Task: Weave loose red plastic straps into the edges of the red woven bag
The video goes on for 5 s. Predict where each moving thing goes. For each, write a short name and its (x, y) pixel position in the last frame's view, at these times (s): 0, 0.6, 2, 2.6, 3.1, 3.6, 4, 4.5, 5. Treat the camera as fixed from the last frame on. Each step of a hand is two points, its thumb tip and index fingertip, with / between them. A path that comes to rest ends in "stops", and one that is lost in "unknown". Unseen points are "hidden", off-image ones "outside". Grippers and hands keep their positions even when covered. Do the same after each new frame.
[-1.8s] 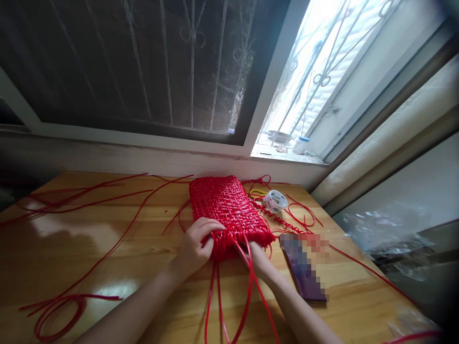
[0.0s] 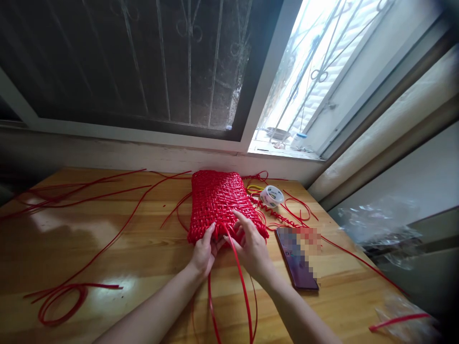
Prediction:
red plastic strap: (242, 277) (230, 278) (223, 273) (226, 270) (217, 275) (221, 270) (201, 250) (197, 232) (236, 234)
left hand: (215, 226)/(218, 223) (216, 225)/(222, 227) (228, 230)/(230, 229) (229, 214)/(240, 222) (216, 193)/(231, 199) (230, 253)/(242, 262) (215, 213)/(222, 221) (193, 189)/(200, 186) (220, 237)/(223, 234)
right hand: (229, 236)/(232, 214) (228, 270)/(216, 266) (219, 257)/(231, 271) (221, 259)/(216, 270) (211, 314)/(205, 327) (218, 271)/(213, 284) (199, 259)/(191, 262) (195, 253)/(193, 259) (231, 237)/(225, 233)

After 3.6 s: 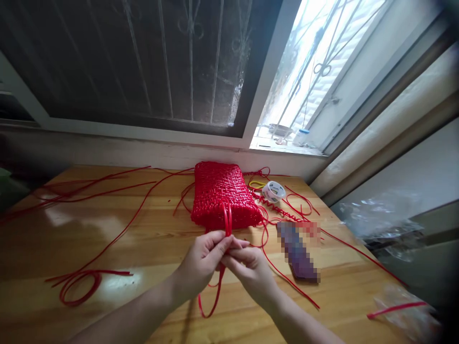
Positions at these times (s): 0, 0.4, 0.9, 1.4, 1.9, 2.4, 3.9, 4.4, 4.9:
red woven bag: (223, 196) (223, 196) (223, 196) (223, 196) (223, 196) (223, 196) hidden hidden (239, 212)
red plastic strap: (224, 256) (206, 237) (201, 222) (238, 225) (238, 230) (238, 227) (257, 242) (251, 247) (245, 252)
left hand: (233, 241)/(244, 249) (218, 204)/(225, 211) (197, 183)/(204, 180) (223, 228)/(226, 225) (227, 238)/(233, 239) (214, 239)/(222, 237) unknown
right hand: (222, 258)/(217, 269) (204, 247)/(197, 250) (200, 244)/(197, 249) (234, 228)/(228, 225) (228, 236)/(222, 228) (228, 232)/(222, 226) (197, 307)/(197, 303) (241, 258)/(243, 265) (239, 273)/(239, 289)

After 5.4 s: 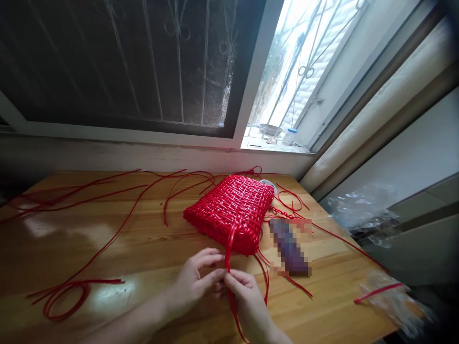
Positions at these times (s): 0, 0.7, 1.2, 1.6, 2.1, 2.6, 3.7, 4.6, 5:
red plastic strap: (228, 268) (225, 260) (224, 264) (222, 261) (219, 259) (218, 255) stops
left hand: (224, 272)/(229, 265) (229, 265)/(228, 283) (224, 274)/(225, 292) (223, 272)/(224, 289) (222, 265)/(222, 283) (222, 262)/(219, 278) (208, 265)/(208, 277) (207, 269)/(208, 272) (213, 265)/(211, 274)
right hand: (225, 274)/(215, 277) (215, 279)/(205, 290) (243, 219)/(246, 218) (238, 216)/(243, 218) (238, 215)/(239, 214) (239, 213)/(241, 213) unknown

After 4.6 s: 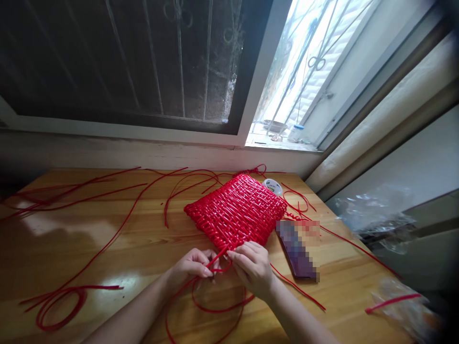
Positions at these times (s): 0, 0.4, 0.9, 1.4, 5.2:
red plastic strap: (217, 263) (220, 261) (222, 259) (222, 257) (244, 312)
left hand: (210, 278)/(211, 281) (216, 273)/(214, 283) (221, 270)/(221, 284) (219, 268)/(218, 281) (233, 237)/(238, 242)
right hand: (235, 260)/(226, 258) (237, 256)/(230, 251) (239, 254)/(232, 249) (250, 265)/(242, 253) (248, 237)/(240, 229)

